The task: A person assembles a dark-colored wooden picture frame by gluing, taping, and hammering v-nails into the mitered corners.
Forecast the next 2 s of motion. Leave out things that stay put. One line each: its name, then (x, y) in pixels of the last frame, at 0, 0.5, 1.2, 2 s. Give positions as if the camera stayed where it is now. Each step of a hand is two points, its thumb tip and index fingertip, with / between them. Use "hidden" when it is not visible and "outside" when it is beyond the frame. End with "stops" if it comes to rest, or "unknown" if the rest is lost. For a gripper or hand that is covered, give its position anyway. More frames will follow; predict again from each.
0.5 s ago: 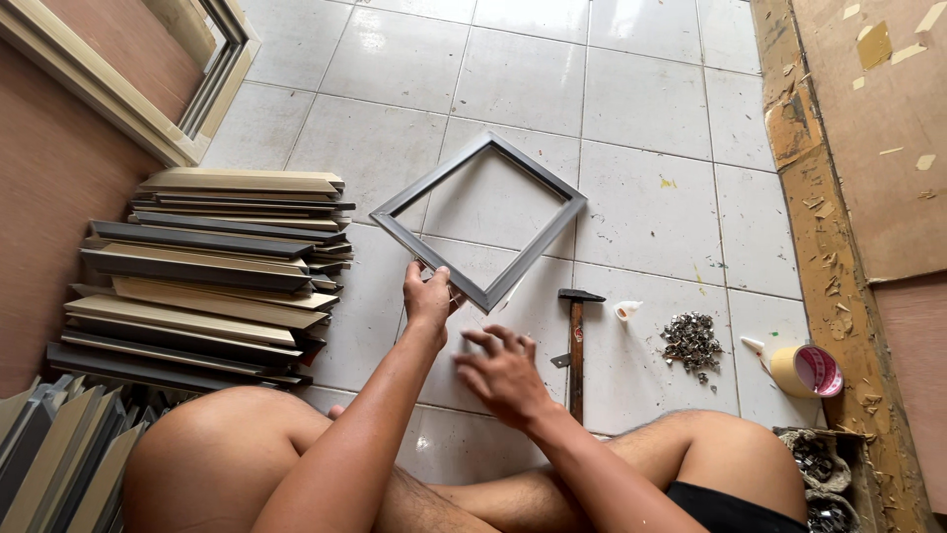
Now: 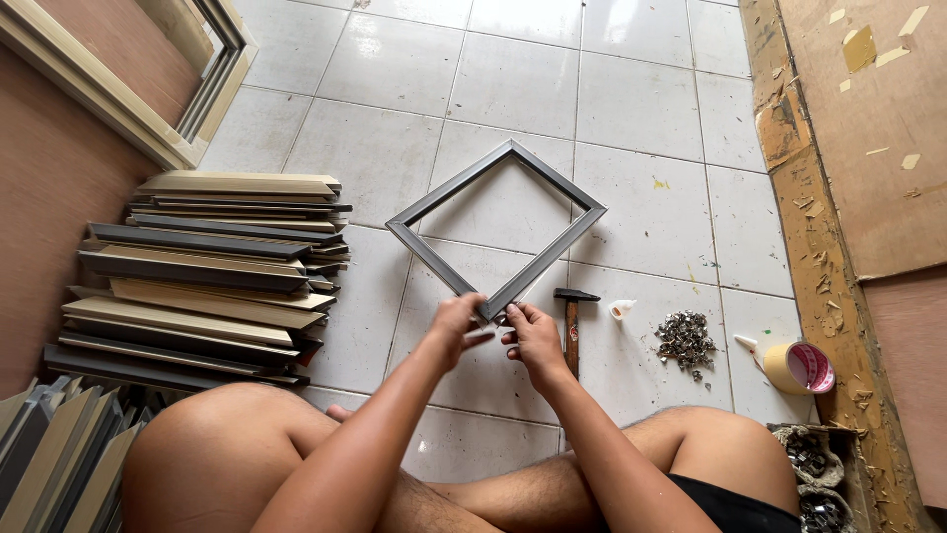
left hand: (486, 296)/(481, 300) (516, 344)/(510, 352) (549, 372)/(563, 324) (506, 347)/(509, 327)
right hand: (509, 307)/(501, 311) (541, 323)/(540, 323) (669, 361)/(662, 349) (605, 343)/(611, 333)

